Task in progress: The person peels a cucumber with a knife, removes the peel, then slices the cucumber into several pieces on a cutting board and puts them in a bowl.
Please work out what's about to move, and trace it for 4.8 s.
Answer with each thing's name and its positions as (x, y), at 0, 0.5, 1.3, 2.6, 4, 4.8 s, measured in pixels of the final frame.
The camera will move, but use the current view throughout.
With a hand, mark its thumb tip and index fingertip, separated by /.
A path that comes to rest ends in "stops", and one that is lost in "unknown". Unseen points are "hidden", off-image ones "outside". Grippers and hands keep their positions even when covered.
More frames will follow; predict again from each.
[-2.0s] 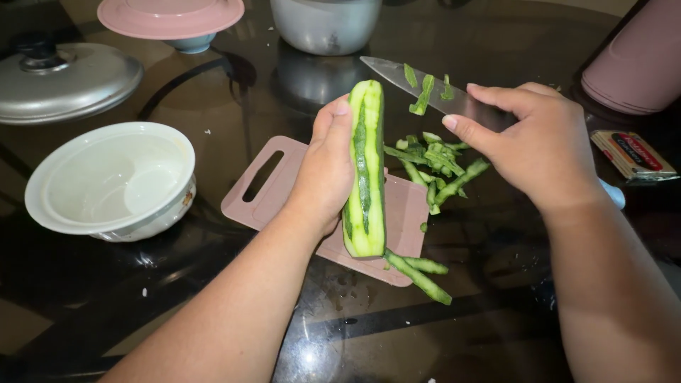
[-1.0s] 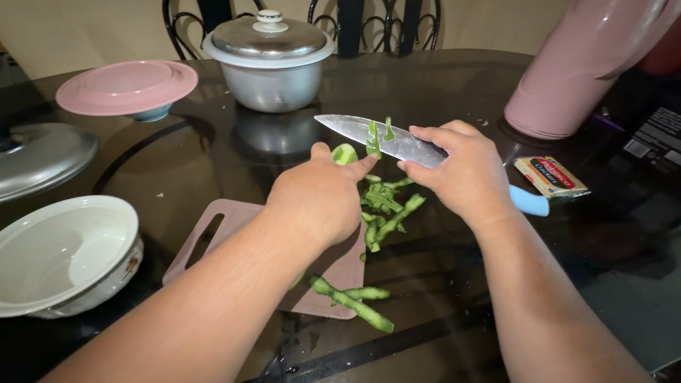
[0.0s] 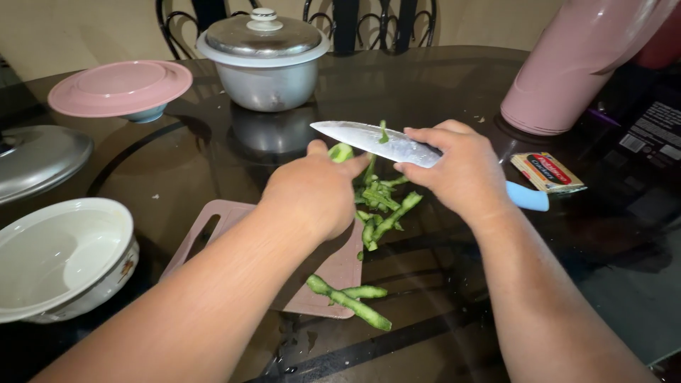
cucumber: (332, 186) (332, 219) (326, 227) (254, 170) (267, 163) (270, 153)
knife with blue handle: (426, 155) (425, 158) (423, 159) (330, 220) (345, 211) (344, 212)
left hand: (332, 205)/(366, 155) (344, 206)/(378, 144) (349, 197)/(355, 111) (226, 157)/(260, 156) (228, 150)/(277, 152) (232, 147)/(286, 151)
right hand: (401, 170)/(409, 130) (402, 170)/(407, 130) (402, 174)/(403, 135) (314, 244)/(305, 202) (322, 234)/(315, 191) (320, 233)/(311, 187)

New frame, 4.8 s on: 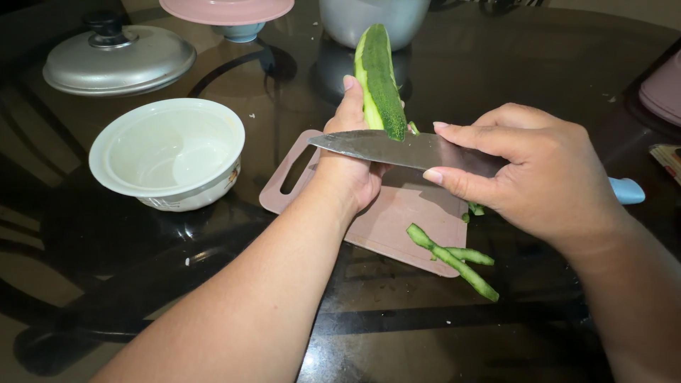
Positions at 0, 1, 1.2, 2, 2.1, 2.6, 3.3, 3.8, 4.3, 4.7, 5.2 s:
cucumber: (381, 90) (383, 90) (361, 89) (357, 91) (356, 89) (366, 88) (380, 94) (394, 92) (404, 98) (414, 108) (392, 135)
knife with blue handle: (473, 162) (458, 154) (482, 165) (461, 172) (463, 172) (467, 172) (469, 166) (472, 153) (476, 142) (494, 125) (474, 147)
left hand: (345, 76)/(394, 92) (341, 79)/(394, 88) (318, 76)/(369, 86) (314, 81)/(368, 88) (315, 80)/(370, 87) (326, 88)/(380, 92) (341, 90)/(389, 99) (352, 91)/(391, 93) (365, 91)/(413, 108) (380, 99)/(408, 110) (357, 84)/(400, 101)
right hand: (437, 181)/(440, 129) (433, 179)/(431, 119) (454, 192)/(443, 142) (438, 192)/(429, 144) (440, 190)/(431, 141) (434, 190)/(429, 136) (438, 183)/(435, 130) (440, 173)/(442, 120) (445, 161)/(451, 109) (463, 142)/(475, 92) (444, 164)/(447, 112)

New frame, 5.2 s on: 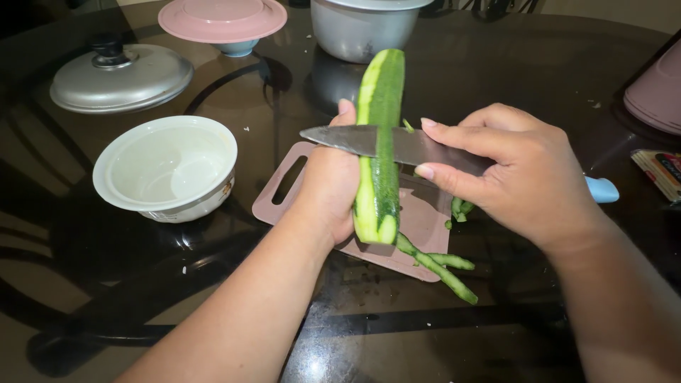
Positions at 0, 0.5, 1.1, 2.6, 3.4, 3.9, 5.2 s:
cucumber: (379, 147) (400, 164) (372, 149) (383, 150) (408, 168) (394, 163) (377, 132)
knife with blue handle: (455, 159) (461, 137) (452, 164) (454, 150) (459, 138) (475, 129) (471, 146)
left hand: (342, 99)/(386, 113) (375, 124)/(396, 132) (334, 103)/(374, 110) (345, 108)/(393, 126) (376, 119)/(412, 134) (360, 112)/(404, 145) (363, 108)/(362, 100)
right hand: (427, 175)/(428, 125) (436, 154)/(444, 106) (424, 181)/(418, 138) (432, 169)/(430, 123) (436, 156)/(441, 110) (451, 146)/(461, 103) (454, 131)/(450, 143)

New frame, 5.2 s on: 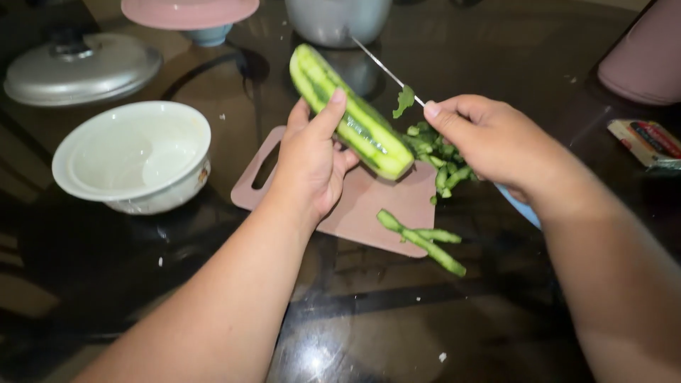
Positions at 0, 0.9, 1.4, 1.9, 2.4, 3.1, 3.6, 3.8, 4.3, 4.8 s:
cucumber: (351, 114) (370, 127) (374, 170) (376, 175) (376, 175) (371, 173) (313, 92) (318, 84) (338, 85) (360, 91)
knife with blue handle: (447, 128) (481, 114) (483, 121) (489, 110) (516, 94) (484, 101) (438, 120) (422, 144) (419, 142) (434, 122)
left hand: (338, 92)/(338, 87) (362, 98)/(322, 63) (381, 136)/(361, 97) (413, 107)/(364, 93) (453, 125)/(417, 103) (392, 171)/(326, 118) (281, 77)/(328, 91) (289, 76)/(332, 89) (305, 84)/(351, 93) (336, 90)/(367, 105)
right hand: (429, 113)/(427, 127) (461, 135)/(474, 107) (454, 144)/(461, 99) (460, 130)/(471, 88) (488, 109)/(518, 71) (453, 117)/(474, 77) (409, 133)/(406, 96) (402, 159)/(390, 124) (397, 157)/(387, 119) (407, 134)/(406, 94)

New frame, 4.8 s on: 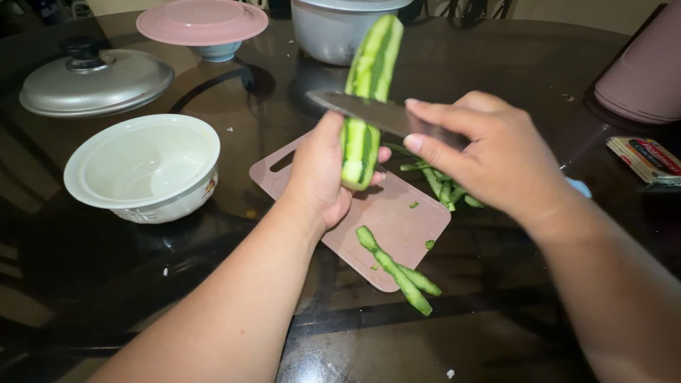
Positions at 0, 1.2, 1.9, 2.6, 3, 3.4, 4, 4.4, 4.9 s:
cucumber: (368, 102) (370, 137) (368, 139) (365, 138) (366, 135) (376, 142) (383, 150) (376, 152) (403, 143)
knife with blue handle: (442, 133) (436, 142) (434, 148) (440, 148) (447, 138) (457, 135) (478, 123) (511, 105) (530, 127)
left hand: (343, 101)/(373, 116) (346, 90)/(387, 115) (340, 96)/(388, 120) (336, 95)/(373, 111) (336, 92)/(383, 116) (357, 104)/(379, 115) (359, 106)/(392, 124) (356, 108)/(383, 126) (423, 126)/(408, 124)
right hand: (414, 145)/(414, 105) (412, 161)/(405, 117) (411, 167)/(400, 125) (415, 163)/(404, 122) (421, 153)/(413, 113) (424, 145)/(421, 104) (438, 126)/(444, 91) (476, 110)/(498, 77) (475, 133)/(502, 115)

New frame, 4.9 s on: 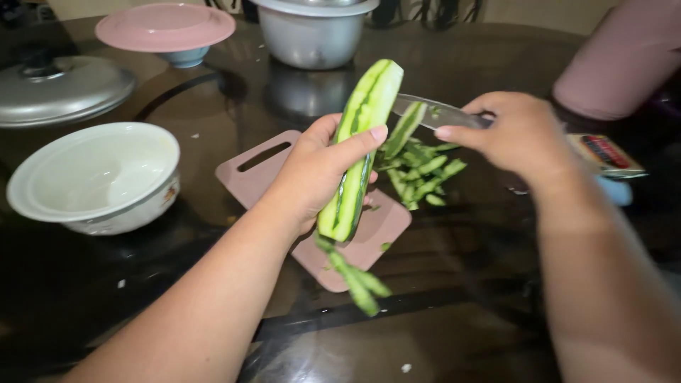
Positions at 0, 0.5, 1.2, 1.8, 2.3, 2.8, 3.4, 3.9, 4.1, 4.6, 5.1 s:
cucumber: (359, 149) (424, 158) (294, 198) (279, 258) (280, 211) (277, 206) (279, 201) (284, 204) (295, 201) (293, 207) (289, 209)
knife with blue handle: (490, 128) (518, 131) (424, 160) (405, 191) (392, 193) (404, 225) (458, 215) (465, 205) (453, 216) (406, 255) (387, 262)
pink cutting board: (317, 209) (317, 209) (317, 209) (315, 231) (306, 240) stops
long cucumber peel strip: (347, 274) (347, 274) (347, 274) (347, 274) (347, 274) (347, 274) (403, 223) hidden hidden hidden hidden
left hand: (380, 131)/(371, 129) (458, 139)/(442, 146) (334, 181)/(309, 143) (320, 244)/(274, 203) (304, 236)/(300, 180) (285, 237)/(264, 191) (291, 231)/(258, 200) (296, 235)/(262, 202) (302, 235)/(274, 191) (302, 239)/(282, 187) (300, 241)/(281, 188)
right hand: (439, 135)/(465, 116) (472, 119)/(510, 108) (394, 179)/(408, 149) (377, 213)/(402, 195) (365, 210)/(383, 184) (383, 213)/(382, 146) (420, 207)/(426, 166) (431, 197)/(457, 139) (433, 204)/(435, 151) (390, 237)/(384, 169) (373, 248)/(366, 179)

